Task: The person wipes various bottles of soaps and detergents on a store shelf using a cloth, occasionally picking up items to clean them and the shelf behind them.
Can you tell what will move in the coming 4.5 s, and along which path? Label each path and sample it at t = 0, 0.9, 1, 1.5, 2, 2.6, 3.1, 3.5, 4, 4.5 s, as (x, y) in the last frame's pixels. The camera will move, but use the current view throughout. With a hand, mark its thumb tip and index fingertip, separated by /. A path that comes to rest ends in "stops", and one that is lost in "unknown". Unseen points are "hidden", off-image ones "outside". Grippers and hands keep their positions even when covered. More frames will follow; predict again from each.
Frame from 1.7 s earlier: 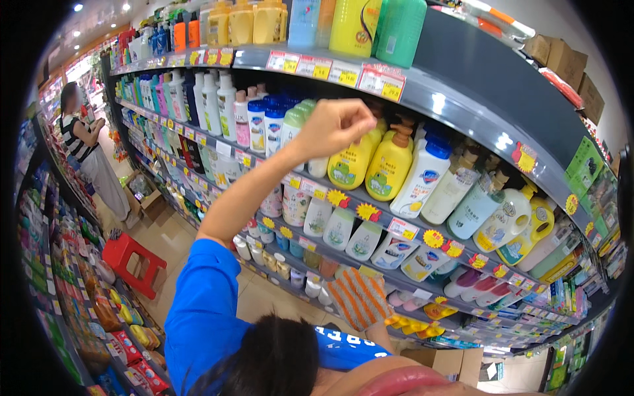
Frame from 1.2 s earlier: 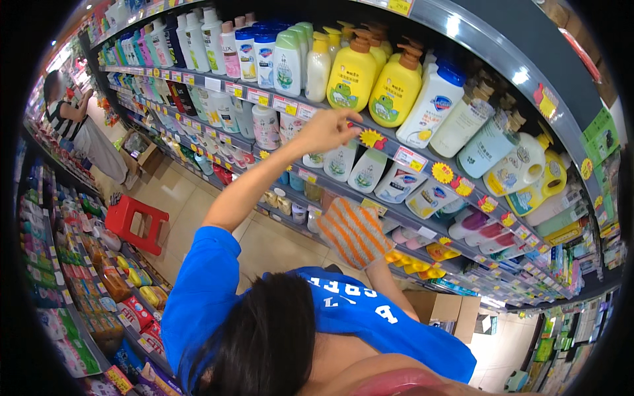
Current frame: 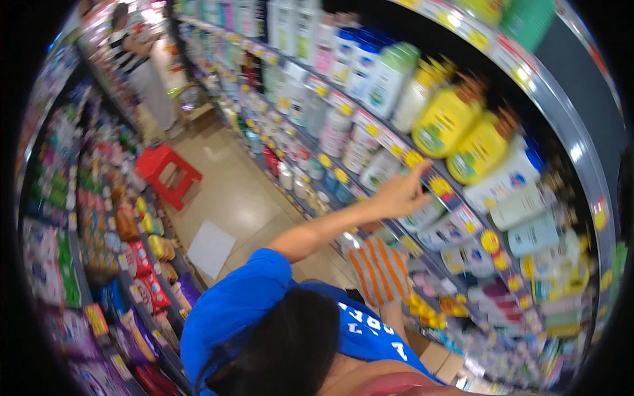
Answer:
large yellow pump bottle: (479, 8) (479, 8) (479, 8) outside (464, 6) hidden hidden hidden hidden (530, 30)
left hand: (424, 195)/(422, 157) (376, 113)/(375, 85) (418, 99)/(419, 71) outside outside outside (513, 142)/(521, 124) (514, 128)/(504, 115) (509, 127)/(508, 110) (537, 132)/(548, 117)

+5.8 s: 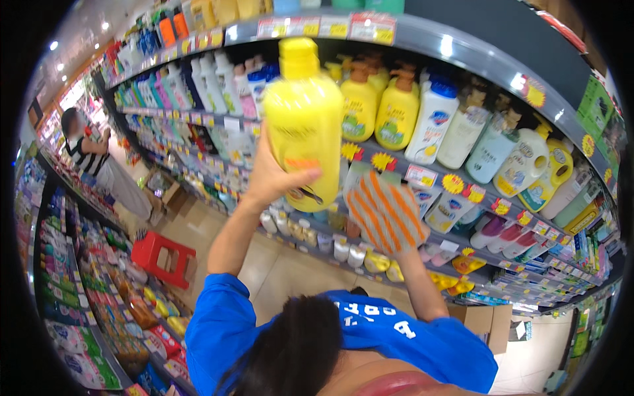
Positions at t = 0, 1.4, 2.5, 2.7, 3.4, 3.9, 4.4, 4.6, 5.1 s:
orange and grey striped cloth: (384, 213) (282, 219) (310, 217) (290, 214) (301, 219) (312, 217) (317, 253) (315, 247) (334, 248)
large yellow pump bottle: (304, 134) (286, 245) (299, 245) (296, 248) (299, 245) (316, 264) (309, 267) (317, 277) (314, 293)
left hand: (320, 167)/(293, 113) (294, 269)/(265, 227) (295, 281)/(276, 231) (296, 278)/(274, 230) (297, 272)/(272, 234) (302, 290)/(281, 246) (298, 298)/(281, 252) (314, 307)/(291, 265) (286, 288)/(327, 287)
right hand: (395, 207)/(375, 185) (269, 219)/(275, 206) (322, 203)/(300, 195) (295, 217)/(291, 201) (297, 206)/(299, 202) (313, 201)/(319, 195) (314, 251)/(304, 237) (314, 251)/(313, 244) (320, 234)/(319, 231)

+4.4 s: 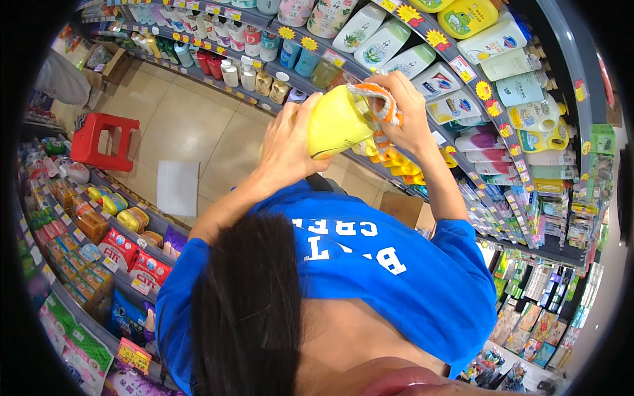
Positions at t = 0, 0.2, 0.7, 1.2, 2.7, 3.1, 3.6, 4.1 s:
orange and grey striped cloth: (379, 105) (362, 98) (384, 104) (375, 118) (362, 102) (363, 103) (370, 113) (364, 97)
large yellow pump bottle: (340, 121) (341, 135) (329, 154) (335, 163) (329, 152) (331, 155) hidden hidden
left hand: (325, 159)/(318, 96) (339, 172)/(318, 115) (311, 145)/(346, 148) (347, 165)/(350, 138) (325, 135)/(347, 145) (345, 145)/(351, 129) unknown
right hand: (372, 102)/(370, 82) (360, 102)/(361, 93) (376, 84)/(361, 81) (371, 119)/(367, 102) (350, 96)/(361, 106) (364, 101)/(373, 108) (362, 101)/(373, 111) (356, 86)/(354, 99)

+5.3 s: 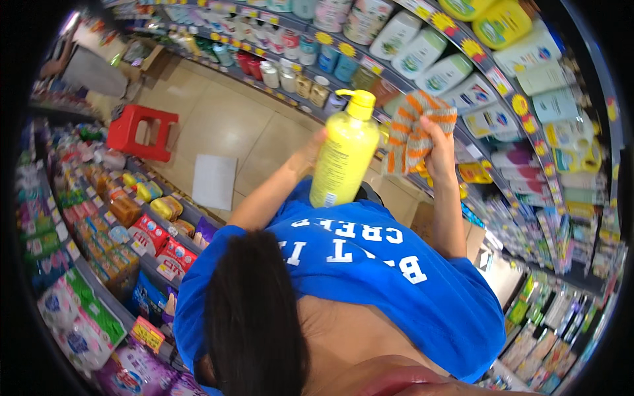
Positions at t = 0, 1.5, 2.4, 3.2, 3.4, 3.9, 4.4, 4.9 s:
orange and grey striped cloth: (416, 129) (361, 101) (365, 117) (366, 143) (369, 147) (385, 120) (389, 123) (351, 143)
large yellow pump bottle: (345, 153) (354, 126) (339, 107) (326, 80) (320, 83) (328, 72) (336, 65) (355, 70)
left hand: (323, 125)/(366, 133) (337, 79)/(362, 79) (310, 76)/(346, 72) (259, 63)/(309, 41) (245, 72)/(309, 35) (286, 55)/(311, 38) (295, 33)/(333, 28) (354, 28)/(381, 44)
right hand: (421, 119)/(419, 104) (346, 95)/(383, 54) (358, 85)/(355, 74) (382, 135)/(382, 102) (389, 103)/(349, 92) (402, 108)/(380, 85) (399, 88)/(376, 75) (376, 84)/(349, 73)

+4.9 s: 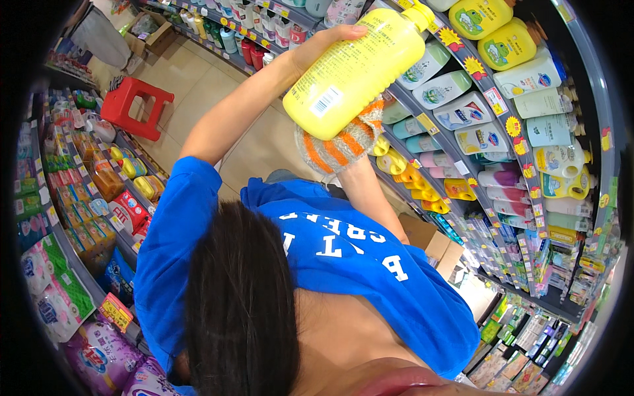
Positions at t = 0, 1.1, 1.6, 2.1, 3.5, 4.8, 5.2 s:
orange and grey striped cloth: (342, 144) (415, 149) (499, 179) (530, 186) (553, 230) (540, 223) (536, 220)
large yellow pump bottle: (357, 71) (427, 118) (512, 155) (570, 157) hidden hidden hidden
left hand: (363, 32)/(385, 51) (435, 119)/(427, 82) (496, 173)/(492, 107) (559, 201)/(575, 118) unknown
right hand: (374, 89)/(350, 75) (439, 134)/(442, 127) (509, 180)/(514, 148) (529, 186)/(543, 166) (562, 233)/(563, 225) (550, 223)/(551, 217) (546, 221)/(547, 214)

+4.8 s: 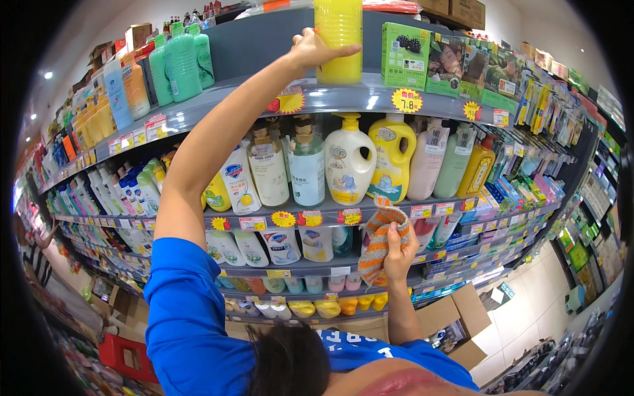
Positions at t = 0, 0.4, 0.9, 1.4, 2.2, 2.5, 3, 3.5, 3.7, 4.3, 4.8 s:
orange and grey striped cloth: (381, 243) (378, 245) (379, 247) (374, 246) (355, 233) (354, 237) (285, 239) (203, 271) (217, 296) (217, 303) (194, 277)
large yellow pump bottle: (339, 36) (344, 39) (349, 40) (353, 41) (347, 49) stops
large green pump bottle: (182, 65) (182, 65) (182, 65) (182, 65) (182, 65) (182, 66) (108, 130) (177, 266) (188, 274) (183, 287) (185, 289)
left hand: (352, 56)/(324, 33) (356, 61)/(342, 47) (356, 61)/(338, 40) (364, 61)/(336, 38) (201, 58)/(164, 58) (197, 65)/(163, 66) (83, 96)/(104, 80) (183, 274)/(172, 247) (164, 266)/(178, 254) (149, 276)/(173, 266) (173, 279)/(198, 270)
right hand: (392, 225)/(389, 217) (389, 228)/(386, 221) (387, 231)/(384, 226) (381, 231)/(379, 224) (361, 214)/(357, 208) (360, 214)/(356, 211) (305, 224)/(285, 217) (199, 255)/(188, 247) (214, 258)/(202, 251) (214, 262)/(190, 259) (181, 280)/(187, 257)

